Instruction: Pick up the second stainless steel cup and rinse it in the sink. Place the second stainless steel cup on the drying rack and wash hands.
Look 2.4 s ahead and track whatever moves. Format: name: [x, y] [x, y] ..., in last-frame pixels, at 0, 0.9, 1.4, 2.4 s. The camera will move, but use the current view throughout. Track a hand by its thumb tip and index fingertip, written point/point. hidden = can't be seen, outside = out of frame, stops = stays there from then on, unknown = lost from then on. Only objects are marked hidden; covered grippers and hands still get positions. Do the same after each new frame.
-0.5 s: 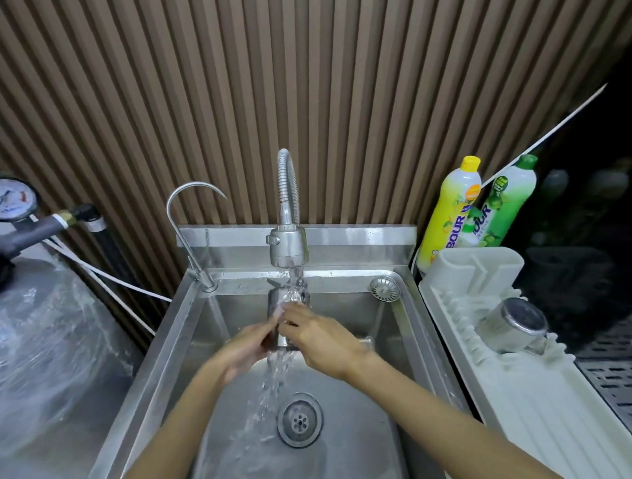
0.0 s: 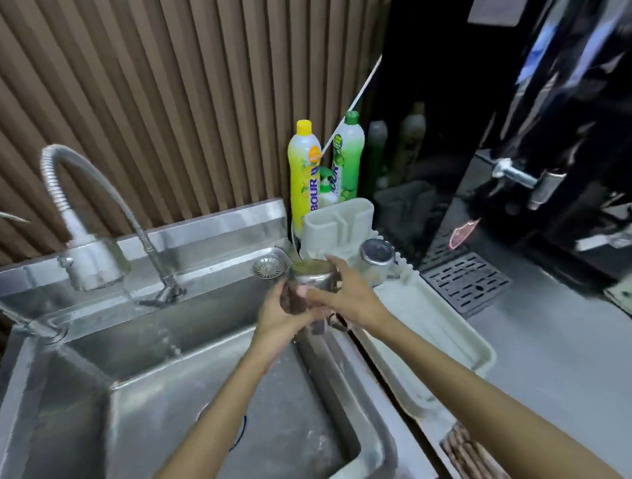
stainless steel cup: [311, 285] [418, 286] [406, 278] hidden
left hand: [330, 310]/[310, 281] [381, 307]/[397, 264] [307, 274]/[298, 257] [136, 304]/[153, 295]
right hand: [301, 289]/[318, 255] [395, 305]/[422, 285] [331, 264]/[339, 231] [151, 290]/[153, 305]

